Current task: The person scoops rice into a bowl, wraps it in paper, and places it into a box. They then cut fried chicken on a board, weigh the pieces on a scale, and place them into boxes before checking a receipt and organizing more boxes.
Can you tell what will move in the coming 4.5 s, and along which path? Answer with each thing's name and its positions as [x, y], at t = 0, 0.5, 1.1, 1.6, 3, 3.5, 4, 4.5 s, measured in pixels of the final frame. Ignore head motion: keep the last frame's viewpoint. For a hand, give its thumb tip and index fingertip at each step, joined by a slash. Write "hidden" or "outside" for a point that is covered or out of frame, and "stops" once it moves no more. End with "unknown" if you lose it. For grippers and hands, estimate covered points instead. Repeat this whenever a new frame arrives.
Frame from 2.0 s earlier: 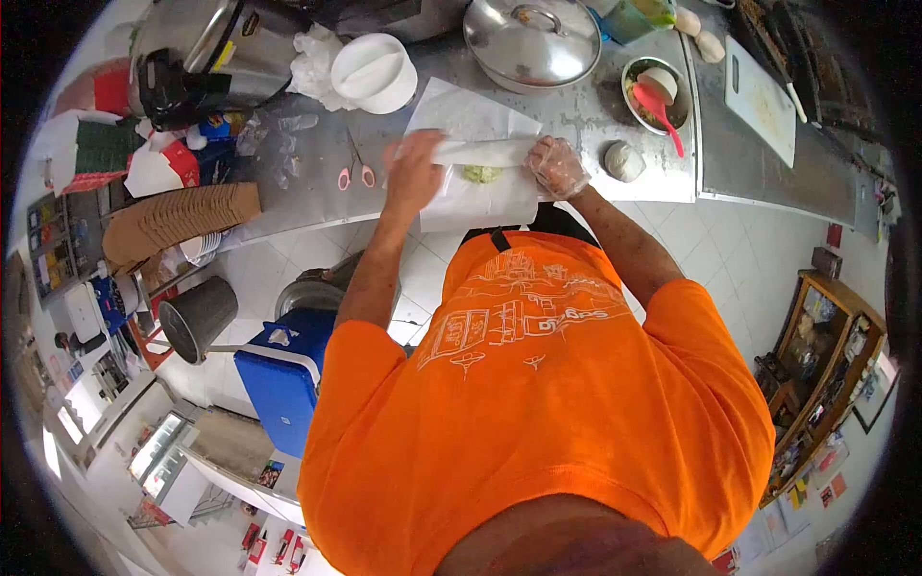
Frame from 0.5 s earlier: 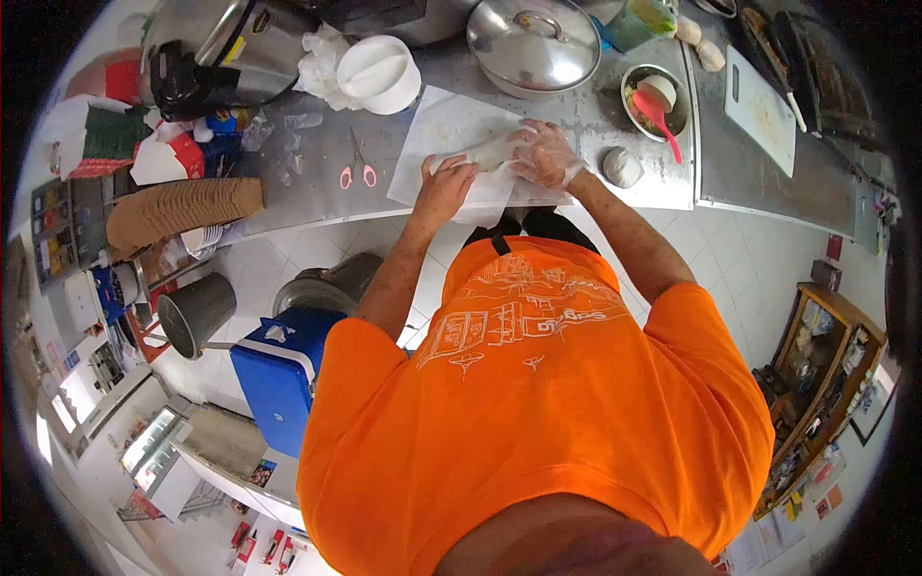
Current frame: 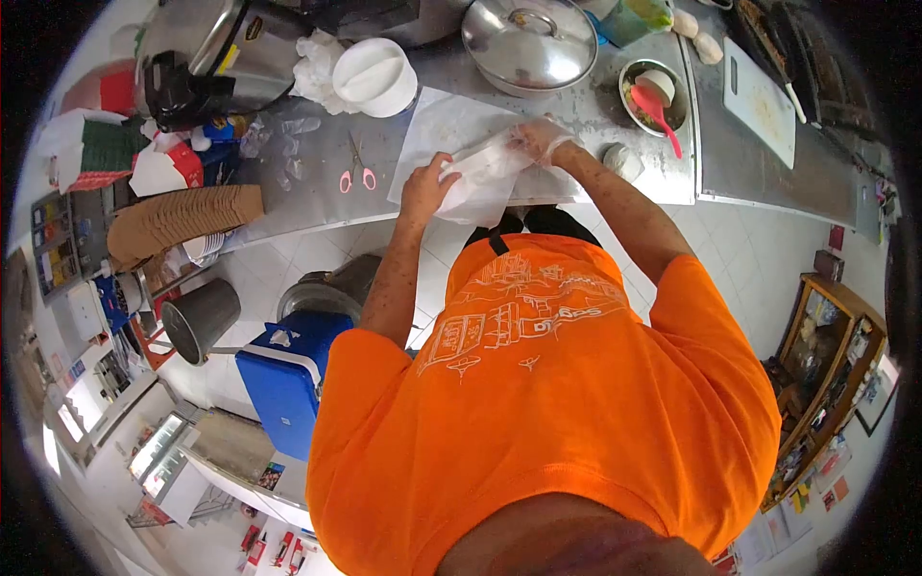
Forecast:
large paper-wrapped rice ball: [486, 163] [488, 162] [486, 167] [476, 158] [641, 188] [558, 204] [389, 176] [364, 174]
left hand: [456, 175]/[449, 161] [464, 175]/[457, 166] [469, 196]/[467, 183] [454, 153]/[452, 151] [629, 181]/[642, 157] [560, 207]/[531, 203] [159, 242]/[153, 245] [142, 204]/[140, 203]
right hand: [510, 146]/[517, 142] [511, 148]/[501, 130] [515, 171]/[509, 158] [500, 154]/[502, 146] [654, 197]/[633, 182] [575, 156]/[544, 159] [391, 147]/[385, 160] [364, 146]/[363, 157]

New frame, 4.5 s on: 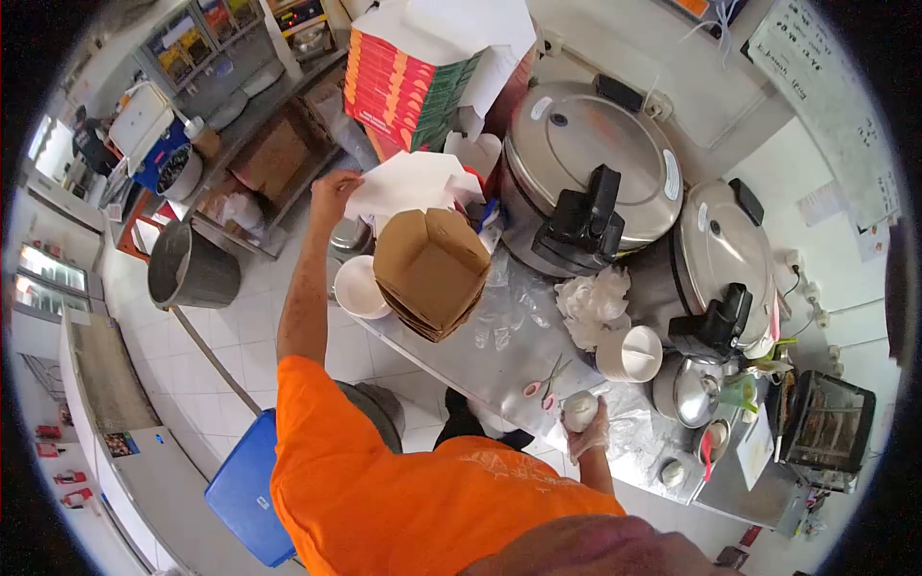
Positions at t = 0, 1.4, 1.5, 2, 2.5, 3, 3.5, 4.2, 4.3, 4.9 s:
large paper-wrapped rice ball: [579, 410] [568, 401] [566, 399] [578, 421] [576, 441] [571, 448] [596, 454] [666, 574] [670, 572] [761, 527]
blue takeaway box with white interior: [480, 213] [436, 204] [434, 205] [436, 204] [438, 195] [361, 189] [379, 388] [721, 482] [722, 478] [744, 490]
left hand: [362, 183]/[359, 177] [465, 244]/[460, 239] [470, 237]/[461, 241] [456, 241]/[456, 239] [452, 219]/[441, 204] [394, 178]/[393, 175] [361, 361]/[298, 282] [723, 513]/[719, 512] [725, 510]/[721, 509] [735, 490]/[736, 483]
right hand: [602, 397]/[584, 396] [594, 393]/[576, 391] [593, 391]/[575, 389] [603, 415]/[585, 410] [600, 440]/[583, 433] [596, 440]/[578, 432] [616, 451]/[601, 445] outside/[669, 569] outside/[673, 567] [764, 527]/[761, 519]

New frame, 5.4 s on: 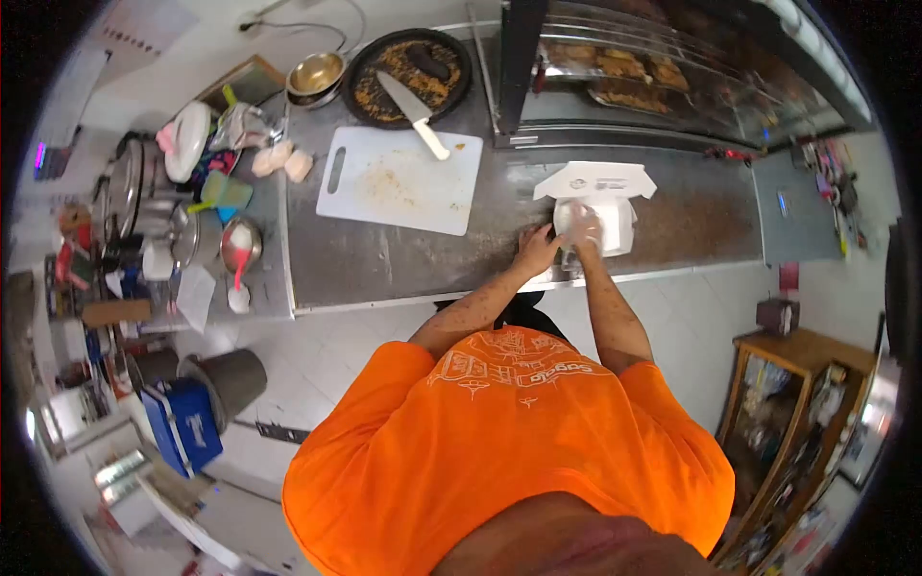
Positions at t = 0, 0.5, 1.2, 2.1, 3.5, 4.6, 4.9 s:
white cutting board: [401, 180] [401, 180] [401, 182] [362, 233] [330, 150] [426, 214] [426, 214]
white-handled kitchen knife: [412, 114] [412, 114] [412, 114] [422, 106] [423, 95] [460, 188] [460, 188]
sliding glass warmer door: [598, 72] [598, 72] [598, 72] [598, 72] [598, 72] [627, 83] [760, 101]
left hand: [549, 231]/[537, 220] [324, 286]/[323, 288] [320, 216]/[311, 215] [299, 267]/[311, 267] [279, 199]/[294, 199] [345, 244]/[344, 247] [385, 280]/[360, 283]
right hand: [558, 216]/[571, 204] [745, 175]/[732, 169] [749, 158]/[740, 156] [436, 134]/[444, 141] [434, 112]/[438, 118] [586, 83]/[592, 87] [680, 41]/[683, 42]

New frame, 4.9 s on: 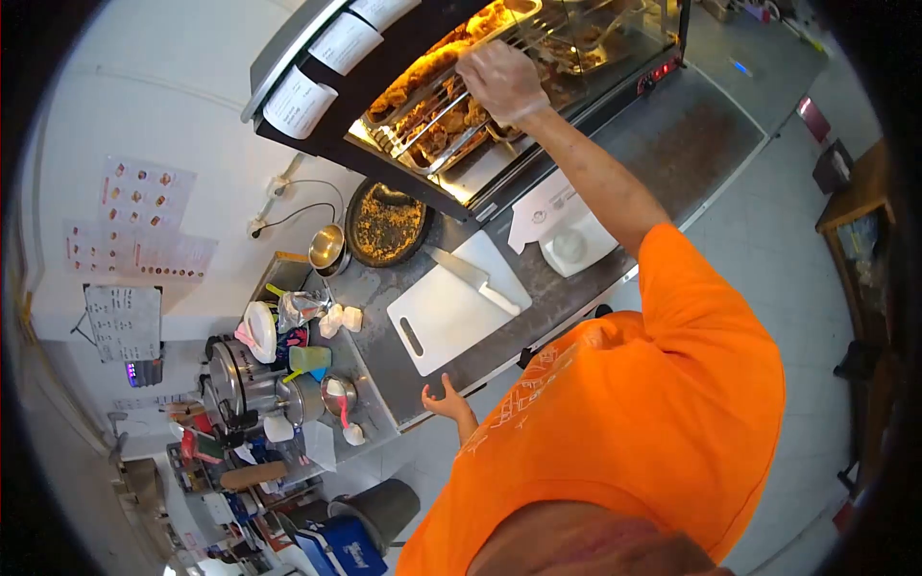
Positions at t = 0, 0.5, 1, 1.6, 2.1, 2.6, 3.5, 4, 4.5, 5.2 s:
white-handled kitchen knife: [473, 278] [473, 278] [473, 278] [459, 277] [446, 322] [450, 322] [464, 302] [463, 293] [462, 267] [462, 267]
fried chicken piece: hidden hidden [469, 271] [458, 314] [458, 314] [458, 314] [458, 314] [458, 314] [456, 316] [591, 212]
left hand: [444, 376]/[427, 387] [447, 387]/[446, 390] [420, 346]/[407, 350] [420, 368]/[407, 366] [405, 311]/[403, 308] [426, 292]/[427, 291] [446, 275]/[445, 272] [446, 267]/[444, 266] [394, 349]/[392, 348] [433, 342]/[431, 343]
right hand: [466, 69]/[470, 65] [469, 54]/[468, 37] [469, 269]/[473, 259] [484, 286]/[484, 273] [469, 322]/[475, 321] [461, 323]/[470, 321] [487, 308]/[493, 307] [485, 298]/[496, 294] [444, 339]/[437, 312] [573, 209]/[591, 202]

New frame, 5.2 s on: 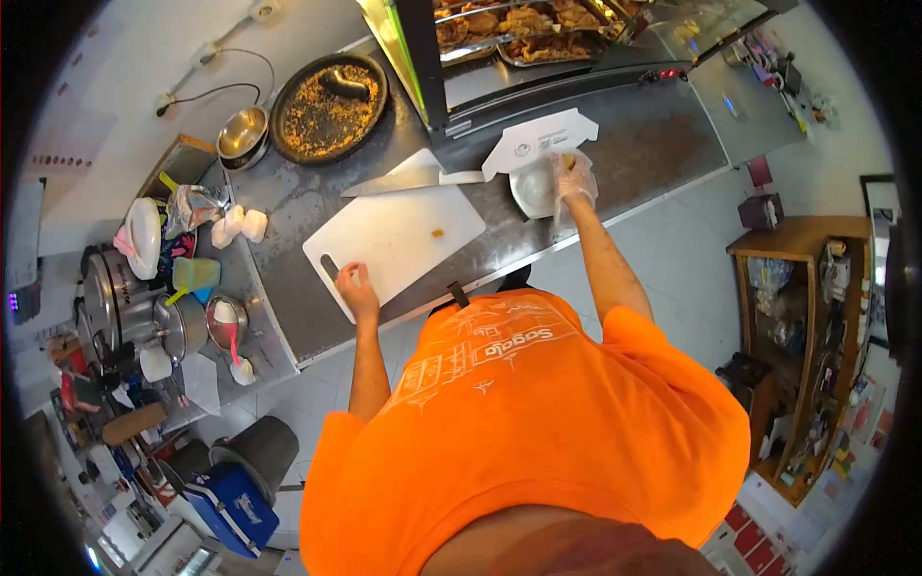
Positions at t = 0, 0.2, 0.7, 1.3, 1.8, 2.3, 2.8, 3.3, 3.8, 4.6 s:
white paper receipt: hidden hidden outside outside [543, 188] [550, 196] [550, 196] hidden hidden hidden
white paper receipt: hidden hidden outside outside outside outside outside [229, 427] [174, 452] hidden
red SIPAMAN takeaway box: hidden hidden hidden hidden hidden hidden hidden hidden [90, 484] [66, 395]
left hand: [362, 264]/[358, 265] [397, 226]/[393, 228] [383, 278]/[379, 278] outside [551, 176]/[545, 168] [597, 115]/[576, 95] outside [232, 477]/[220, 473] [168, 465]/[164, 459] [68, 400]/[63, 396]
right hand: [559, 155]/[575, 155] [517, 181]/[522, 168] [517, 187]/[513, 181] [605, 153]/[612, 153] [618, 159]/[621, 157] [616, 172]/[617, 172] [585, 189]/[584, 188] [379, 333]/[373, 328] [241, 381]/[242, 376] [95, 423]/[95, 418]

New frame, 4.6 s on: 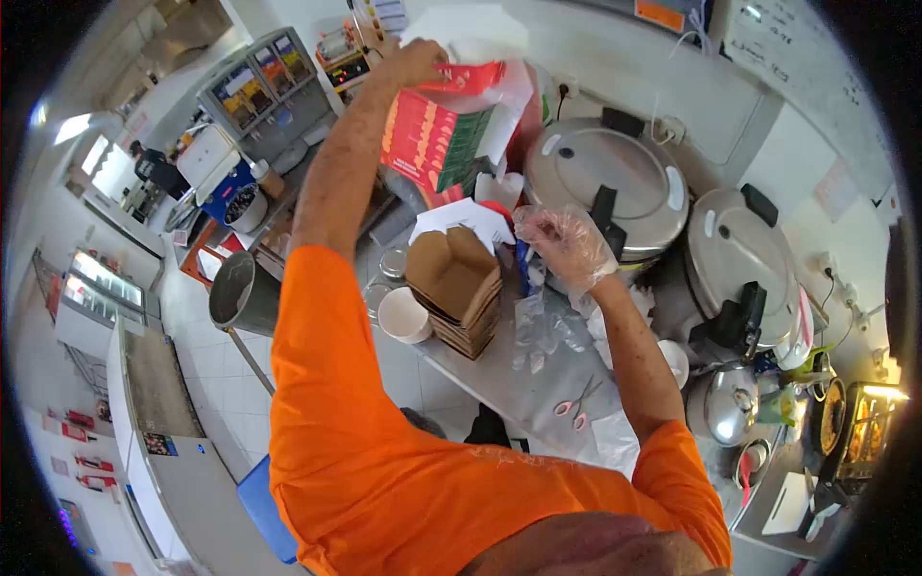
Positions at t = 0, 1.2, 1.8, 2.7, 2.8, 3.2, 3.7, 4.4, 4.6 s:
blue takeaway box with white interior: [823, 518] [823, 518] [823, 518] [823, 518] [823, 518] [823, 518] [823, 518] [804, 521] [807, 525]
red SIPAMAN takeaway box: [464, 69] [464, 236] [464, 236] [464, 236] [464, 236] [464, 236] hidden hidden hidden
green and red takeaway box with white interior: [483, 115] [481, 82] [480, 23] [682, 425] [689, 426] [739, 444] [794, 467] [789, 514] [796, 522]
small paper-wrapped rice ball: [793, 431] [793, 431] [793, 431] [793, 431] [793, 431] [796, 425] [823, 503] [789, 521] [797, 526]
left hand: [440, 75]/[439, 52] [418, 134]/[405, 114] [380, 129]/[374, 115] [671, 450]/[677, 446] [684, 450]/[688, 441] [746, 447]/[742, 441] [796, 480]/[796, 471] [796, 514]/[794, 510] [804, 518]/[801, 513]
right hand: [533, 234]/[534, 230] [429, 95]/[429, 100] [475, 8]/[486, 0] [761, 516]/[763, 518] [776, 493]/[782, 491] [790, 433]/[795, 421] [823, 513]/[827, 498] [818, 528]/[818, 525] [817, 535]/[816, 535]

